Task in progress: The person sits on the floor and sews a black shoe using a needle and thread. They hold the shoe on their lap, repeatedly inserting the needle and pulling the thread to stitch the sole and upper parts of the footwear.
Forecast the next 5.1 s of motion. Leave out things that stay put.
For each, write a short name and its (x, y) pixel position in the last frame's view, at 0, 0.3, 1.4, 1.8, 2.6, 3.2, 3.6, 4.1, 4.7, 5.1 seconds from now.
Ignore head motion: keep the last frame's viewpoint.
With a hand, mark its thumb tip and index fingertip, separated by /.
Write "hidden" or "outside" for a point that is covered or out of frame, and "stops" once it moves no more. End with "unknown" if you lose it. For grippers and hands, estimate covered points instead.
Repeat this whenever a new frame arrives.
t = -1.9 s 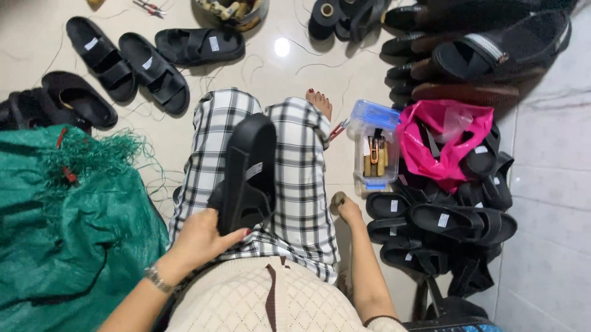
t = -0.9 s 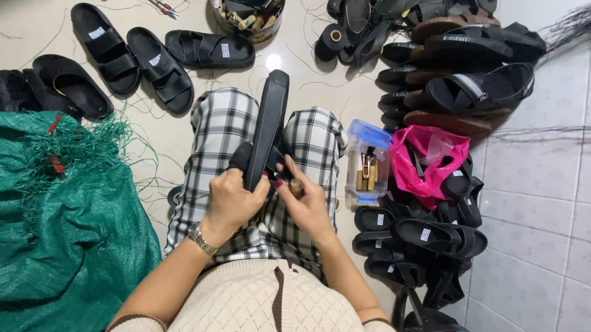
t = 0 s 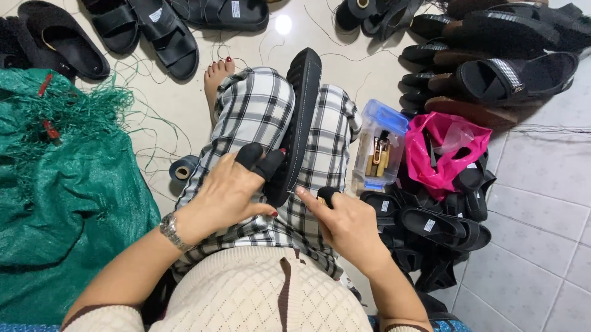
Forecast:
wooden-handled sewing awl: (319, 199) (320, 205) (313, 192) (331, 209) (309, 201) (310, 199) (321, 205) (345, 218) (323, 214) (331, 213)
thin sewing thread: hidden hidden hidden hidden hidden (279, 195) (285, 201) (307, 207) stops
left hand: (266, 212)/(268, 171) (278, 202)/(284, 158) (286, 203)/(268, 178) (241, 240)/(251, 234) (268, 223)/(269, 219) (265, 211)/(265, 200) (263, 212)/(267, 210) (295, 210)/(263, 203) stops
right hand: (318, 209)/(297, 191) (327, 212)/(303, 184) (309, 194)/(292, 182) (295, 247)/(282, 239) (296, 210)/(290, 189) (304, 205)/(303, 193) (331, 221)/(312, 198) (333, 212)/(328, 211) (310, 217)/(312, 202) (312, 219)/(320, 192)

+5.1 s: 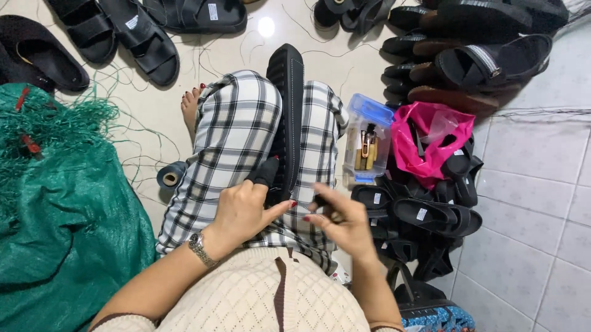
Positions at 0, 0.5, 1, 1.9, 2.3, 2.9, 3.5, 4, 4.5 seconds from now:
wooden-handled sewing awl: (325, 210) (485, 244) (326, 198) (317, 199) (308, 195) (305, 196) (333, 223) (332, 205) (313, 212)
thin sewing thread: (301, 203) (276, 190) hidden hidden hidden (282, 193) (300, 206) (298, 203) (279, 195)
left hand: (292, 205)/(260, 201) (268, 204)/(255, 203) (269, 214)/(263, 144) (283, 205)/(284, 154) (284, 205)/(284, 152) (273, 195)/(269, 184) (285, 213)/(270, 180) (288, 217)/(281, 176) (264, 200)/(265, 182)
right hand: (307, 217)/(313, 190) (539, 232)/(546, 236) (323, 209)/(304, 186) (319, 207)/(295, 190) (307, 197)/(292, 187) (307, 198)/(303, 190) (350, 242)/(320, 208) (306, 203)/(307, 204) (309, 215)/(301, 198)

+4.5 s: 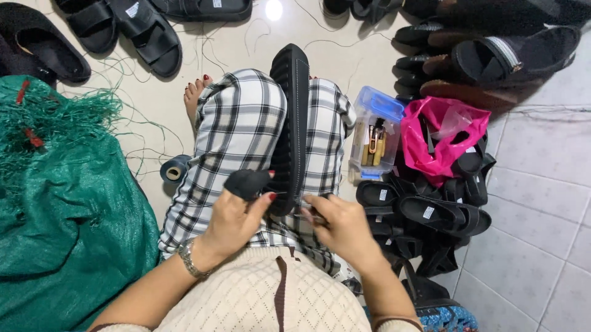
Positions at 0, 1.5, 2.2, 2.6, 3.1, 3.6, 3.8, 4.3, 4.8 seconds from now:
wooden-handled sewing awl: (316, 213) (322, 208) (325, 207) (323, 202) (319, 199) (314, 203) (315, 200) (315, 204) (303, 206)
thin sewing thread: (282, 196) (272, 212) hidden hidden hidden hidden hidden hidden hidden
left hand: (267, 200)/(268, 182) (257, 240)/(233, 252) (165, 180)/(133, 149) (278, 218)/(280, 165) (284, 215)/(281, 164) (285, 208)/(277, 170) (281, 196)/(279, 161) (277, 198)/(280, 160) (274, 194)/(279, 158)
right hand: (312, 215)/(305, 199) (302, 206)/(300, 202) (318, 219)/(307, 195) (318, 207)/(299, 196) (316, 204)/(296, 194) (312, 210)/(294, 194) (313, 205)/(294, 192) (311, 209)/(293, 194) (302, 206)/(285, 193)

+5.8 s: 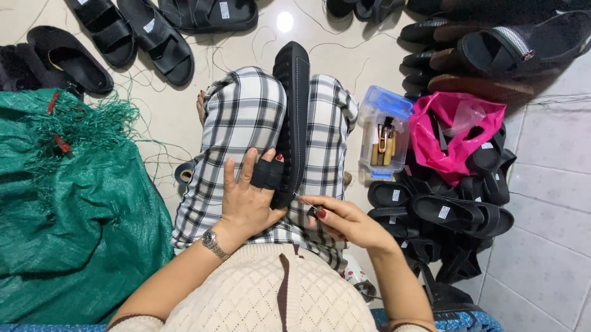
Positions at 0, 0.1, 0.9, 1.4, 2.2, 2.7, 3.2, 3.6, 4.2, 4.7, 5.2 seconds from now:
wooden-handled sewing awl: (315, 210) (314, 210) (306, 215) (323, 200) (323, 208) (328, 181) (330, 200) (328, 198) (323, 194) (311, 199) (319, 193)
left hand: (284, 196)/(281, 158) (283, 197)/(281, 159) (283, 197)/(282, 157) (283, 198)/(281, 159) (260, 238)/(235, 248) (277, 213)/(254, 228) (272, 199)/(265, 173) (254, 185)/(255, 156) (278, 210)/(283, 146) (286, 202)/(271, 174) (273, 208)/(265, 202)
right hand: (326, 212)/(305, 199) (323, 215)/(305, 197) (310, 214)/(291, 208) (320, 205)/(309, 188) (307, 211)/(307, 200) (310, 172)/(307, 181) (321, 204)/(314, 183) (324, 207)/(308, 184) (321, 200)/(299, 185) (314, 202)/(293, 184) (318, 199)/(305, 184)

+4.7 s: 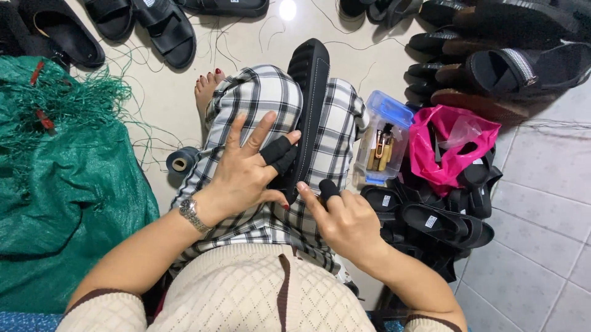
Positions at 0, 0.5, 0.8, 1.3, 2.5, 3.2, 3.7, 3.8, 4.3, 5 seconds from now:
wooden-handled sewing awl: (319, 197) (329, 192) (320, 195) (320, 193) (331, 204) (394, 195) (355, 186) (355, 172) (330, 201) (349, 194)
thin sewing thread: hidden (287, 190) (287, 192) (288, 194) (305, 199) (281, 184) stops
left hand: (292, 198)/(279, 167) (278, 202)/(271, 195) (292, 205)/(266, 208) (277, 203)/(286, 193) (301, 208)/(291, 165) (215, 189)/(202, 189) (290, 200)/(256, 202) (285, 220)/(257, 227) (216, 165)/(205, 134) (299, 202)/(292, 174)
right hand: (321, 200)/(303, 181) (327, 198)/(315, 181) (319, 200)/(319, 192) (318, 200)/(316, 192) (314, 201)/(314, 194) (386, 179)/(383, 166) (338, 182)/(334, 189) (337, 159)/(337, 165) (303, 201)/(310, 183) (338, 198)/(332, 174)

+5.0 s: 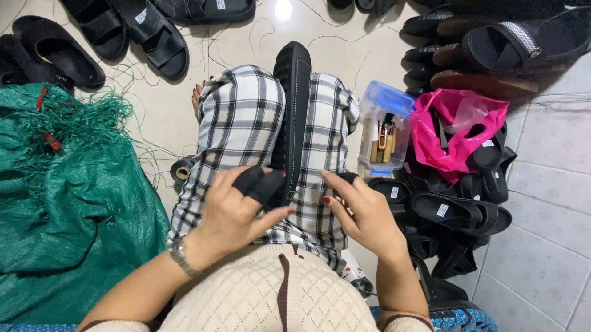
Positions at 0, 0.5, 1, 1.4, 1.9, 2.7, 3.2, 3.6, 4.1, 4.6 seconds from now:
black slide sandal: (291, 124) (291, 124) (293, 124) (292, 122) (292, 119) (296, 141) (294, 133) (291, 148) (293, 137) (293, 137)
wooden-handled sewing awl: (342, 194) (331, 193) (324, 192) (321, 195) (307, 185) (314, 203) (321, 211) (331, 225) (324, 203) (452, 202)
thin sewing thread: (275, 191) (275, 190) hidden hidden hidden (281, 210) (281, 205) (281, 201) (282, 196) (273, 192)
left hand: (291, 206)/(281, 178) (260, 190)/(269, 157) (280, 212)/(285, 138) (287, 204)/(286, 148) (282, 205)/(284, 144) (270, 208)/(276, 215) (292, 216)/(281, 204) (292, 234)/(279, 182) (273, 201)/(269, 186) (196, 180)/(185, 209)
right hand: (331, 198)/(323, 175) (327, 206)/(309, 179) (324, 202)/(301, 182) (328, 210)/(302, 182) (307, 192)/(291, 183) (310, 208)/(306, 198) (335, 227)/(304, 197) (313, 230)/(309, 227) (327, 208)/(313, 199) (450, 189)/(453, 163)

